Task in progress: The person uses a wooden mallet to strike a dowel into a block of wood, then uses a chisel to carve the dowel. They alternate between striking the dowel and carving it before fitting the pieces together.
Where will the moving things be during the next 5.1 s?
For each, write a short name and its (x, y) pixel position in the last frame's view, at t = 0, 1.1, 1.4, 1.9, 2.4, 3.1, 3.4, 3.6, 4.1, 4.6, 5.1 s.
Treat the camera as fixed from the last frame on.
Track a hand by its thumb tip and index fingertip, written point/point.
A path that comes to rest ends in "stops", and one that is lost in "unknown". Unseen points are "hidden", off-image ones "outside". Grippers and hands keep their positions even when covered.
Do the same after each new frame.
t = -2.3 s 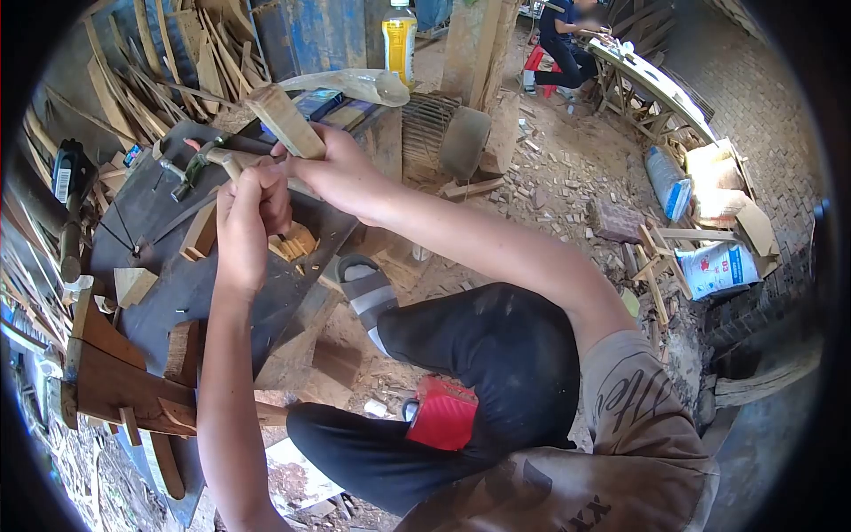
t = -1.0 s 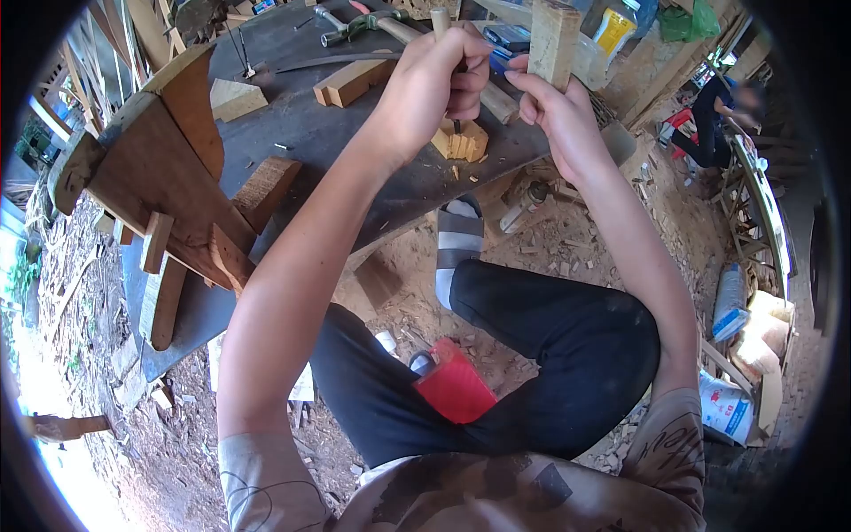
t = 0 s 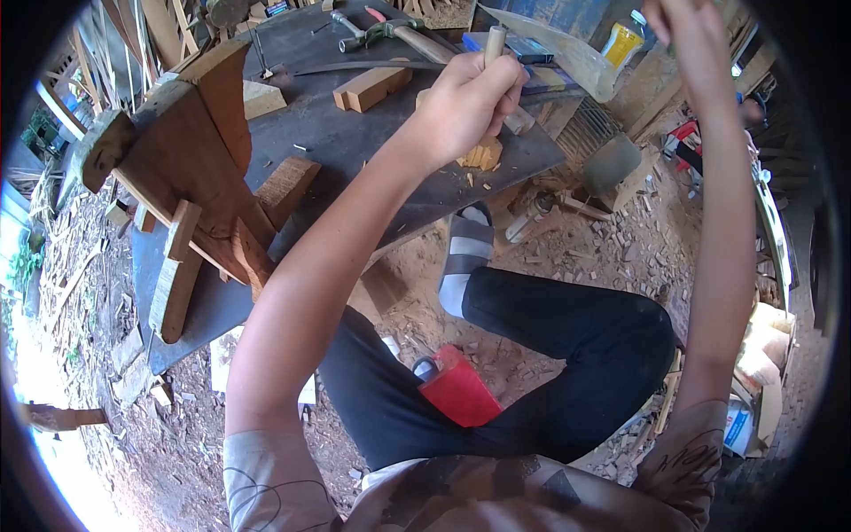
wooden-handled chisel: (495, 47) (495, 49) (495, 50) (499, 54) (514, 62) (461, 40) (465, 68) (466, 66) (458, 68) stops
wooden block mallet: hidden (548, 13) (528, 13) outside (571, 15) (629, 40) (599, 28) (567, 17) (558, 51) (681, 5) outside
left hand: (521, 67)/(502, 98) (515, 65)/(507, 104) (517, 64)/(504, 106) (517, 76)/(505, 110) (525, 85)/(529, 108) (485, 66)/(488, 92) (475, 99)/(472, 134) (490, 99)/(491, 124) (485, 94)/(481, 124) (484, 94)/(485, 126) (486, 94)/(489, 124)
right hand: outside (572, 14)/outside (562, 19)/(573, 15) outside (596, 26)/outside (620, 57)/(583, 32) (653, 56)/(617, 27) (599, 88)/(574, 40) (563, 62)/(556, 38) outside unknown

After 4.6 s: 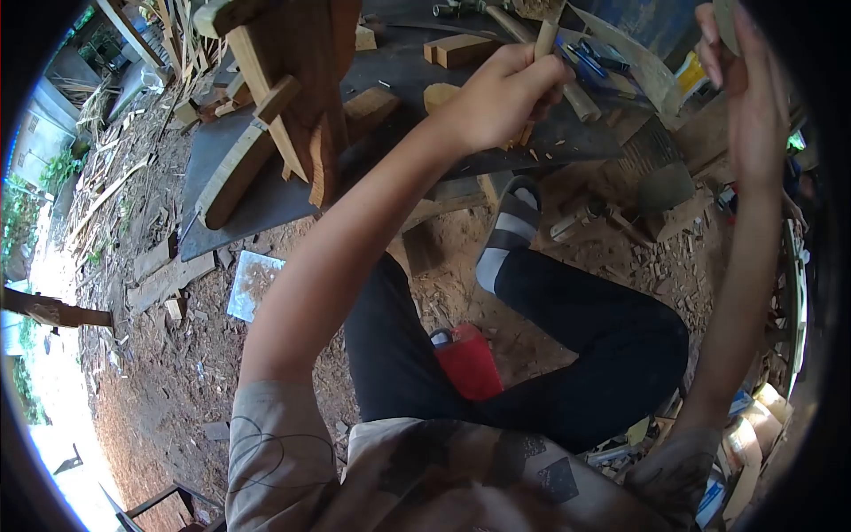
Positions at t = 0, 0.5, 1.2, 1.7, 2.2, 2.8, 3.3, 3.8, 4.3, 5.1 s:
wooden-handled chisel: (545, 41) (545, 40) (543, 41) (544, 41) (542, 48) (542, 48) (542, 46) (550, 53) (521, 32) (550, 41)
wooden block mallet: (727, 24) hidden (709, 5) (725, 24) (584, 32) hidden hidden hidden hidden (733, 70)
left hand: (563, 68)/(559, 95) (565, 68)/(563, 94) (564, 66)/(565, 92) (567, 65)/(551, 94) (565, 66)/(557, 90) (562, 73)/(553, 95) (563, 71)/(547, 93) (570, 81)/(555, 102) (557, 62)/(530, 86) (575, 67)/(549, 86)

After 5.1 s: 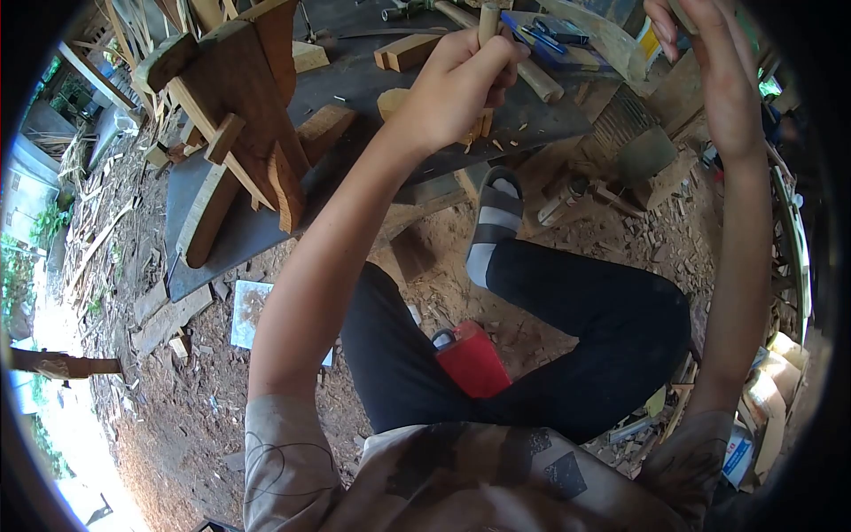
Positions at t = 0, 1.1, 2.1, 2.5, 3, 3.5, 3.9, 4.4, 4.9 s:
wooden-handled chisel: (488, 25) (489, 27) (488, 30) (486, 32) (486, 34) (489, 44) (486, 47) (486, 49) (477, 43)
wooden block mallet: (683, 13) hidden hidden hidden hidden (537, 18) (530, 19) (559, 21) hidden
left hand: (519, 46)/(495, 71) (515, 47)/(494, 77) (513, 52)/(504, 81) (512, 52)/(507, 80) (513, 61)/(501, 88) (517, 64)/(500, 90) (514, 67)/(495, 92) (512, 70)/(493, 95) (501, 64)/(504, 85)

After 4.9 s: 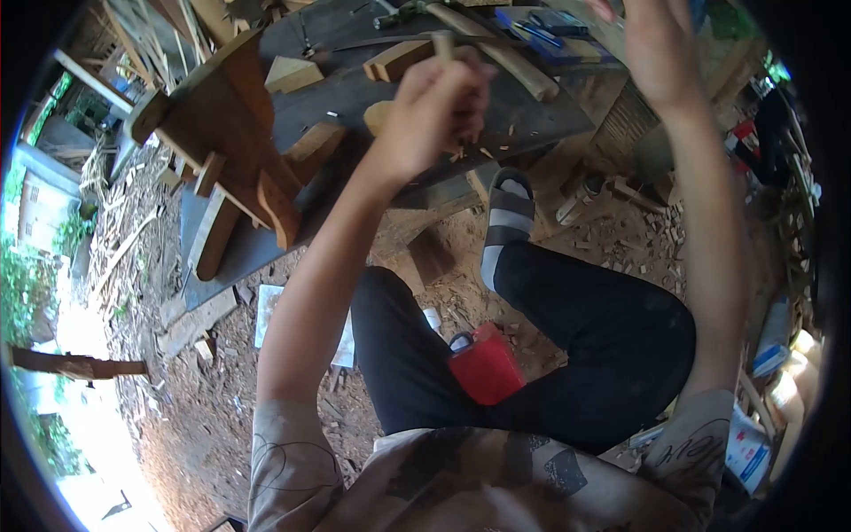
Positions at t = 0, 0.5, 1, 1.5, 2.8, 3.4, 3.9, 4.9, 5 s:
wooden-handled chisel: (444, 49) (439, 38) (442, 39) (448, 41) (462, 50) (462, 53) (461, 61) (460, 45) (461, 45)
wooden block mallet: hidden hidden hidden hidden (664, 47) (565, 42) (508, 49) hidden hidden
left hand: (471, 68)/(479, 89) (485, 54)/(468, 81) (465, 33)/(451, 83) (478, 31)/(470, 82) (496, 74)/(484, 98) (488, 74)/(492, 100) (489, 75)/(498, 102) (492, 64)/(483, 87) (492, 70)/(486, 87)
right hand: outside outside outside outside outside (502, 24)/(538, 35) (532, 95)/(575, 99) (556, 32)/(576, 38) (553, 29)/(574, 36)

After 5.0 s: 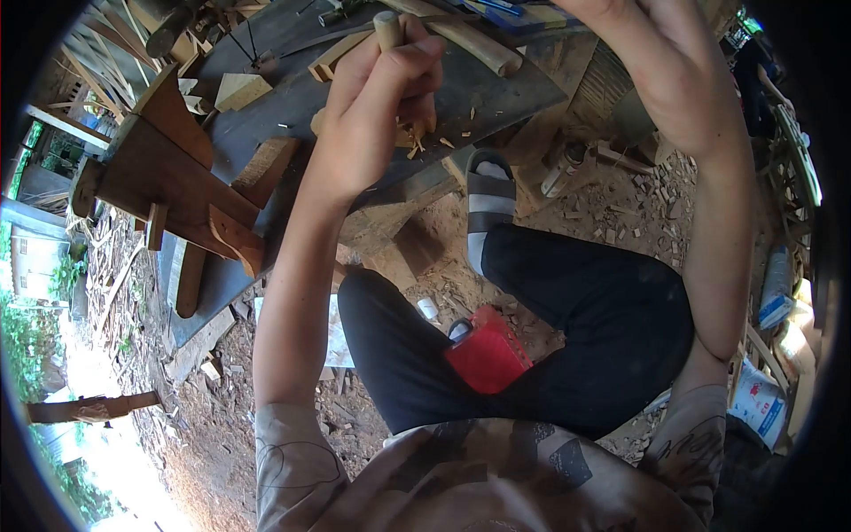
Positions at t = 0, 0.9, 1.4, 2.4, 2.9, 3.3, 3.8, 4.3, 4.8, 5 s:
wooden-handled chisel: (388, 31) (416, 41) (411, 41) (412, 50) (406, 51) (375, 38) (406, 42) (412, 45) (398, 42) (398, 57)
wooden block mallet: hidden hidden outside (461, 6) outside outside outside outside outside (460, 13)
left hand: (429, 52)/(426, 73) (449, 61)/(442, 89) (443, 63)/(439, 88) (438, 67)/(441, 87) (436, 69)/(435, 92) (416, 59)/(413, 77) (436, 62)/(438, 86) (439, 67)/(433, 95) (428, 61)/(429, 83) (430, 57)/(427, 79)

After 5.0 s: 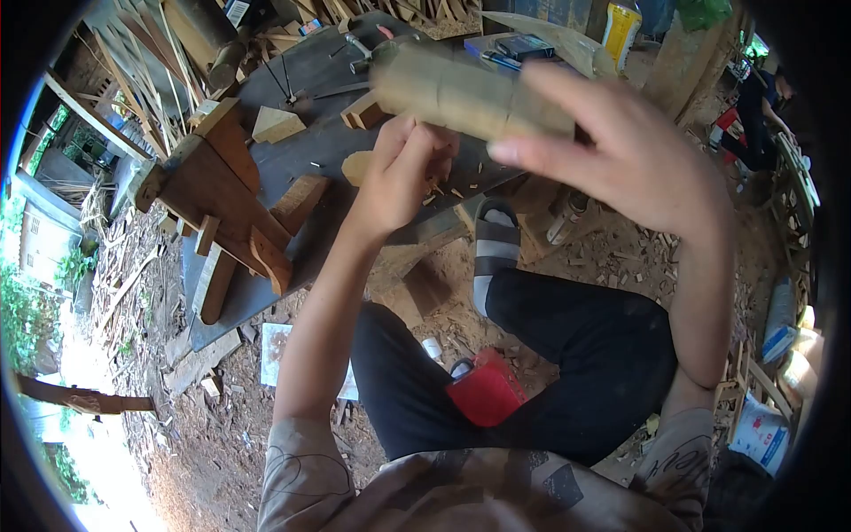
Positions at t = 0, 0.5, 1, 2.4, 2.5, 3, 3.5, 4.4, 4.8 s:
wooden-handled chisel: (420, 122) (423, 108) (419, 109) (423, 115) (424, 113) (424, 111) (426, 111) (376, 88) (404, 95)
wooden block mallet: (468, 96) (463, 32) (464, 28) (481, 93) (484, 83) (484, 86) (487, 47) (509, 29) (493, 49)
left hand: (446, 125)/(443, 141) (440, 128)/(444, 146) (435, 124)/(444, 145) (440, 126)/(436, 152) (439, 125)/(439, 152) (440, 127)/(437, 153) (439, 127)/(437, 153) (406, 104)/(394, 132) (428, 110)/(418, 138)
right hand: (501, 145)/(501, 88) (502, 116)/(506, 76) (489, 119)/(494, 68) (509, 130)/(526, 77) (509, 128)/(527, 75) (509, 126)/(521, 64) (517, 110)/(511, 83) (522, 81)/(522, 41) (521, 101)/(522, 60)

